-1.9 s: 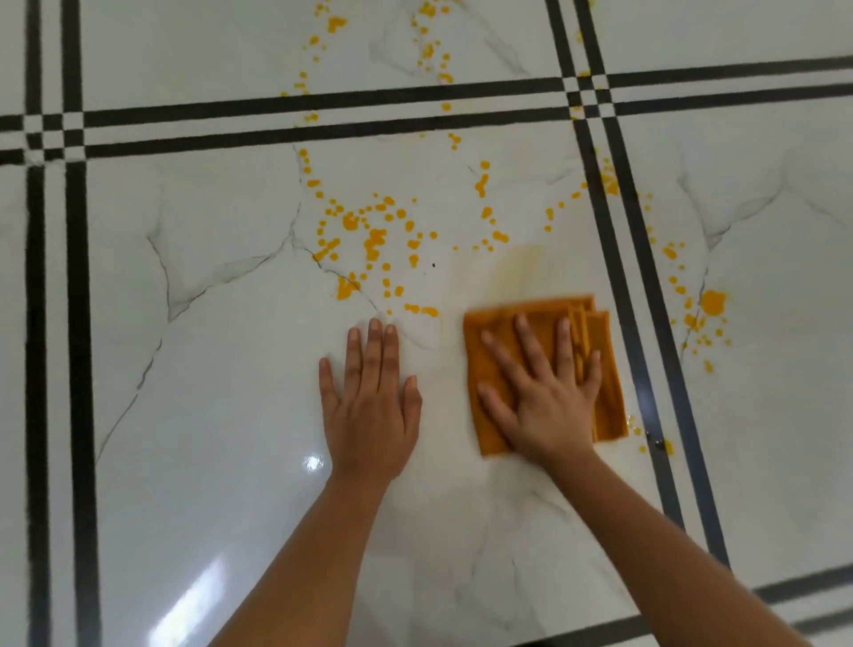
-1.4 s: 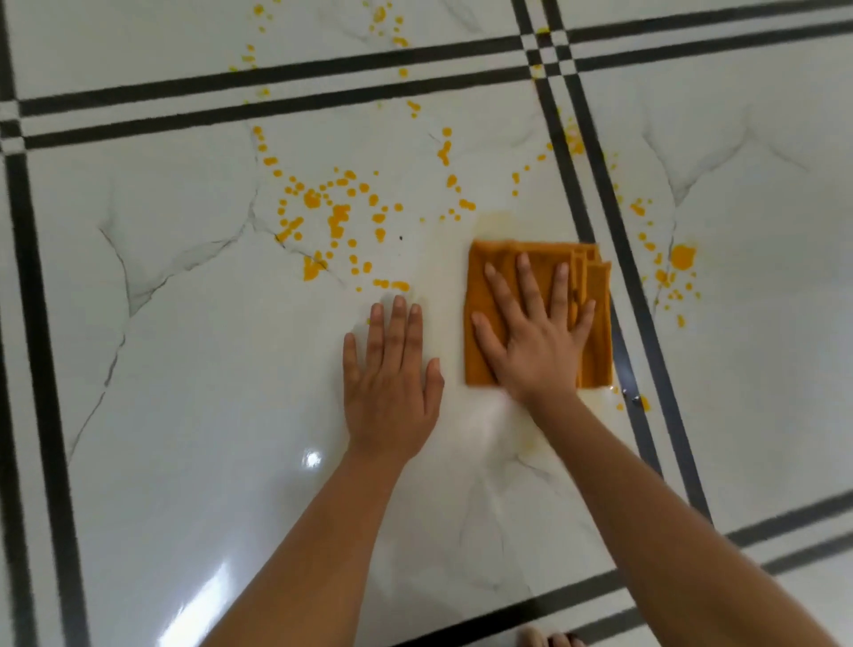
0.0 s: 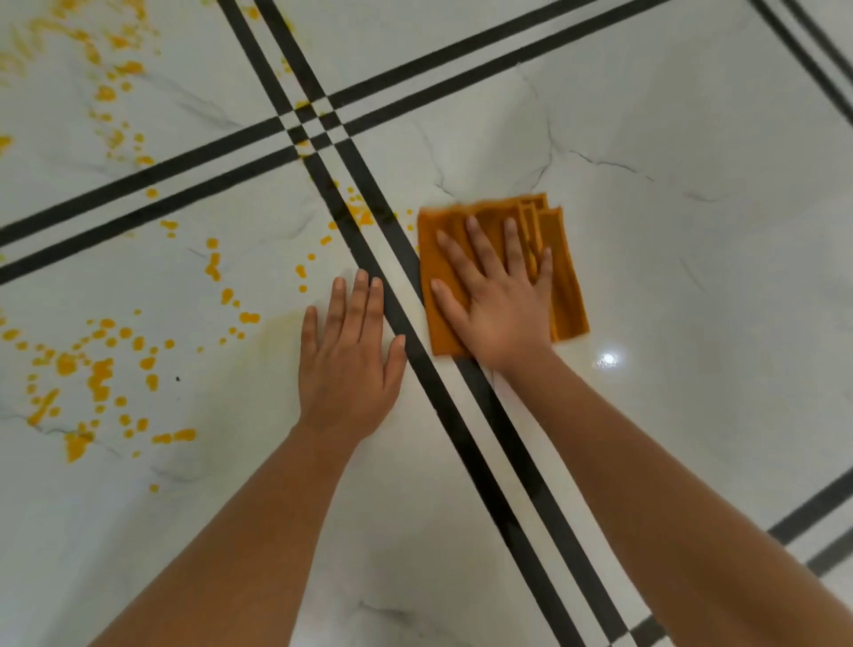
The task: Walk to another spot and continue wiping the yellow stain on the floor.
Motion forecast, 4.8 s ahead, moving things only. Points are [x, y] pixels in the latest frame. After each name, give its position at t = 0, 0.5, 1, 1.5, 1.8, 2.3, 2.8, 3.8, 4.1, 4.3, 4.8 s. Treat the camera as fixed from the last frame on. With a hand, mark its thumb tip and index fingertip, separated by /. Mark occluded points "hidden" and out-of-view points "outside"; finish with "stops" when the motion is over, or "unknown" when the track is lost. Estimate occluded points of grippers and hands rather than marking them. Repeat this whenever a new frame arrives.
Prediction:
orange rag: [501, 275] [493, 315] [463, 283] [364, 258] [326, 223] [325, 210] [331, 218] [169, 301] [109, 350] [129, 437] [74, 386]
left hand: [395, 331]/[369, 281] [380, 334]/[355, 282] [496, 261]/[472, 204] [401, 257]/[368, 200] [370, 218]/[328, 159] [366, 226]/[353, 158] [375, 237]/[358, 169] [216, 323]/[188, 253] [161, 369]/[124, 300] [174, 469]/[156, 381] [130, 406]/[86, 336]
right hand: [439, 283]/[450, 227] [430, 326]/[437, 268] [519, 291]/[536, 252] [455, 289]/[478, 244] [416, 276]/[436, 236] [413, 273]/[440, 233] [410, 276]/[439, 231] [250, 395]/[294, 325] [179, 423]/[232, 345] [188, 429]/[239, 354] [136, 387]/[193, 309]

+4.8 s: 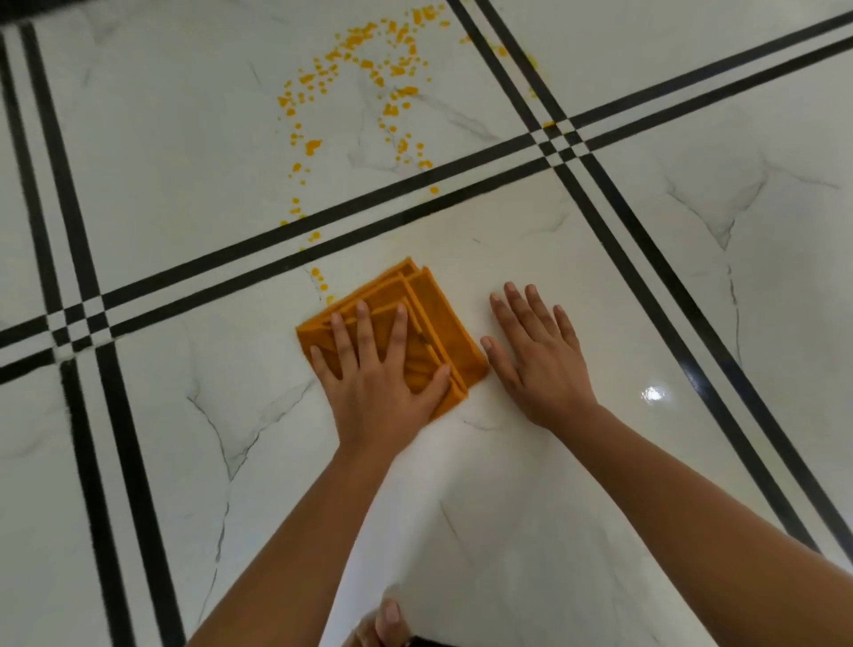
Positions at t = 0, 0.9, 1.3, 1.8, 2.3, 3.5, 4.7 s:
orange rag: [392, 344] [377, 208] [358, 203] [364, 207] [319, 198] [507, 119] [499, 48]
left hand: [445, 362]/[394, 304] [420, 215]/[393, 171] [256, 195]/[239, 169] [254, 211]/[235, 182] [248, 222]/[237, 192] [408, 145]/[381, 124] [440, 70]/[401, 52]
right hand: [489, 340]/[500, 284] [465, 217]/[474, 184] [330, 202]/[341, 165] [322, 231]/[309, 193] [261, 203]/[262, 164] [459, 137]/[447, 105] [453, 56]/[442, 28]

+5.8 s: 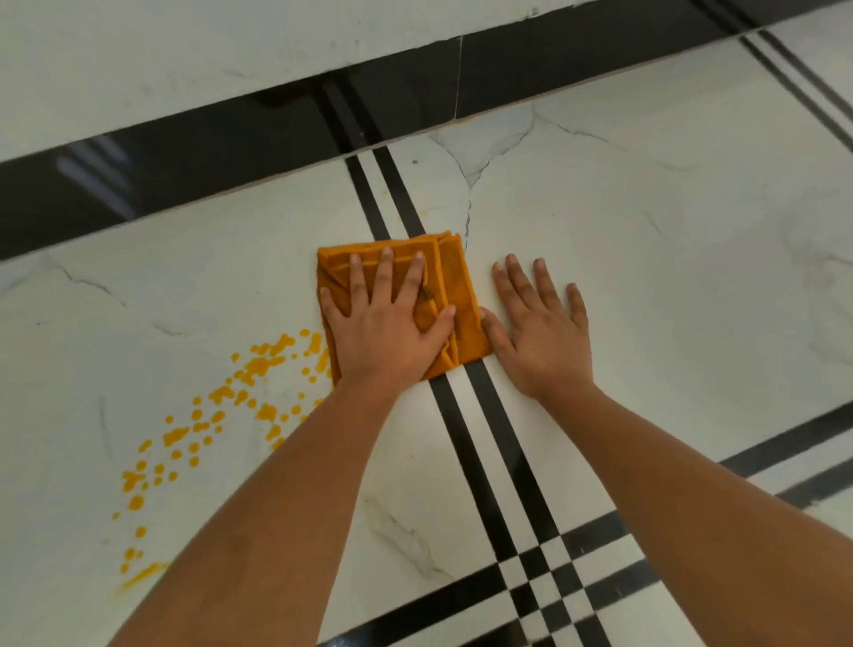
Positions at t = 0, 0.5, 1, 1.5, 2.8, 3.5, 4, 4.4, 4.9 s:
orange rag: [403, 310] [403, 310] [364, 334] [299, 383] [143, 472] [238, 450] [302, 399] [296, 392] [336, 513]
left hand: [453, 300]/[415, 242] [454, 306]/[418, 247] [412, 325]/[370, 270] [346, 379]/[316, 314] [191, 463]/[151, 398] [300, 441]/[246, 379] [353, 396]/[310, 330] [356, 391]/[313, 326] [397, 538]/[373, 446]
right hand: [486, 309]/[502, 258] [483, 309]/[501, 256] [480, 310]/[502, 257] [377, 380]/[403, 319] [244, 502]/[292, 408] [367, 427]/[399, 357] [388, 404]/[418, 340] [389, 408]/[419, 342] [460, 475]/[487, 403]

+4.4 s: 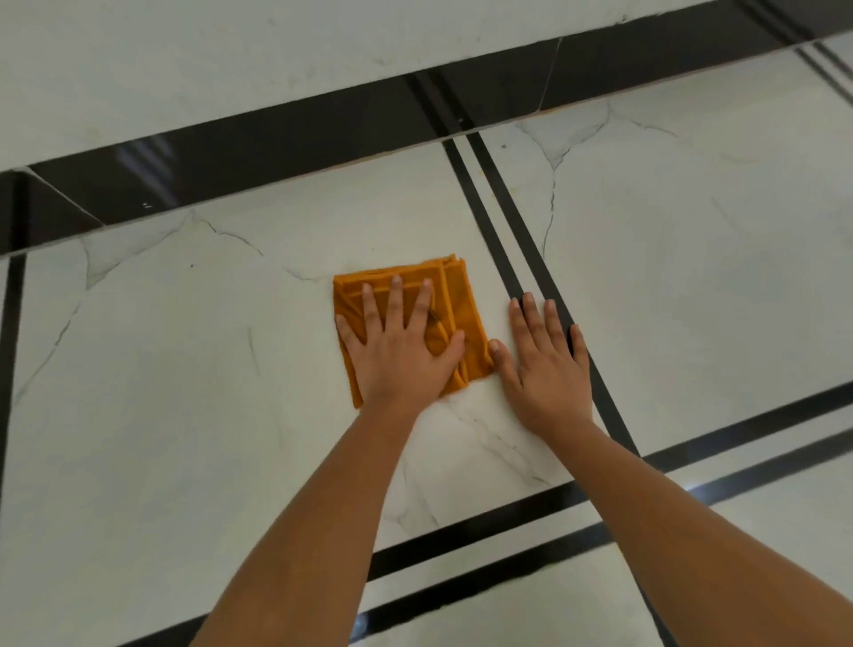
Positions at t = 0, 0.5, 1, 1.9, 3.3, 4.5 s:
orange rag: [412, 331] [449, 429] [500, 445] [548, 378] [529, 188] [727, 471]
left hand: [465, 330]/[427, 276] [504, 450]/[479, 377] [553, 456]/[513, 381] [455, 367]/[429, 319] [469, 218]/[433, 179] [613, 467]/[579, 398]
right hand: [499, 342]/[517, 294] [564, 397]/[578, 346] [592, 471]/[584, 399] [501, 401]/[490, 340] [484, 194]/[488, 161] [674, 489]/[658, 431]

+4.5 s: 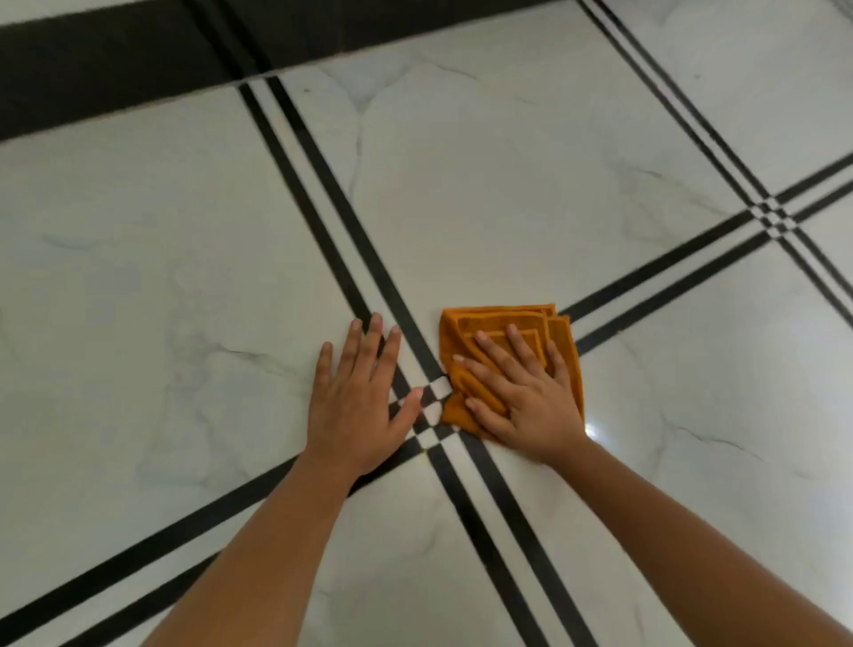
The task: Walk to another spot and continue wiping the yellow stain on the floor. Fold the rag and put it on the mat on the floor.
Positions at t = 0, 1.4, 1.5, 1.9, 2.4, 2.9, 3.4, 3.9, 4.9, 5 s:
orange rag: [512, 372] [447, 384] [405, 388] [271, 527] hidden hidden hidden hidden hidden hidden
left hand: [419, 387]/[393, 332] [305, 502]/[268, 453] [275, 514]/[239, 466] [135, 644]/[96, 574] unknown
right hand: [471, 396]/[462, 350] [396, 406]/[392, 354] [343, 403]/[342, 355] [250, 469]/[250, 449] unknown

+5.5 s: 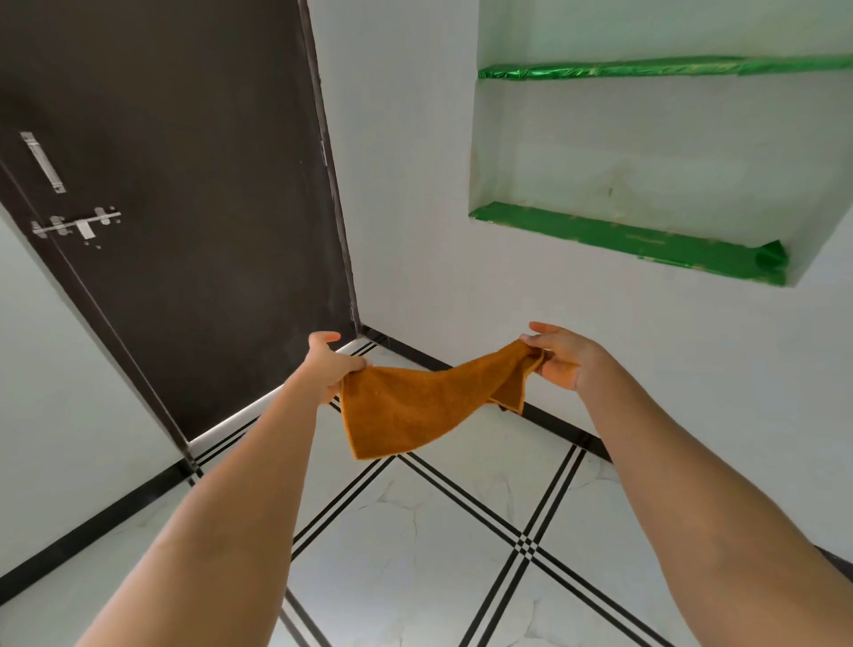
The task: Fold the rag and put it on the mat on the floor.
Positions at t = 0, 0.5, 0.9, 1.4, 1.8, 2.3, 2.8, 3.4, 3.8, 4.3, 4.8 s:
orange rag: [429, 403] [453, 395] [453, 407] [447, 412] [445, 400] [443, 393] [441, 402] [609, 548] outside hidden hidden
left hand: [368, 358]/[337, 338] [372, 356]/[363, 355] [399, 346]/[395, 355] [443, 373]/[445, 364] [427, 345]/[433, 338] [397, 360]/[392, 351] [412, 372]/[414, 369] [563, 483]/[564, 484] outside unknown
right hand: [520, 344]/[522, 328] [518, 356]/[534, 353] [496, 356]/[504, 359] [473, 355]/[470, 359] [458, 390]/[463, 380] [459, 389]/[453, 353] [439, 371]/[455, 364] [613, 520]/[647, 519] outside unknown

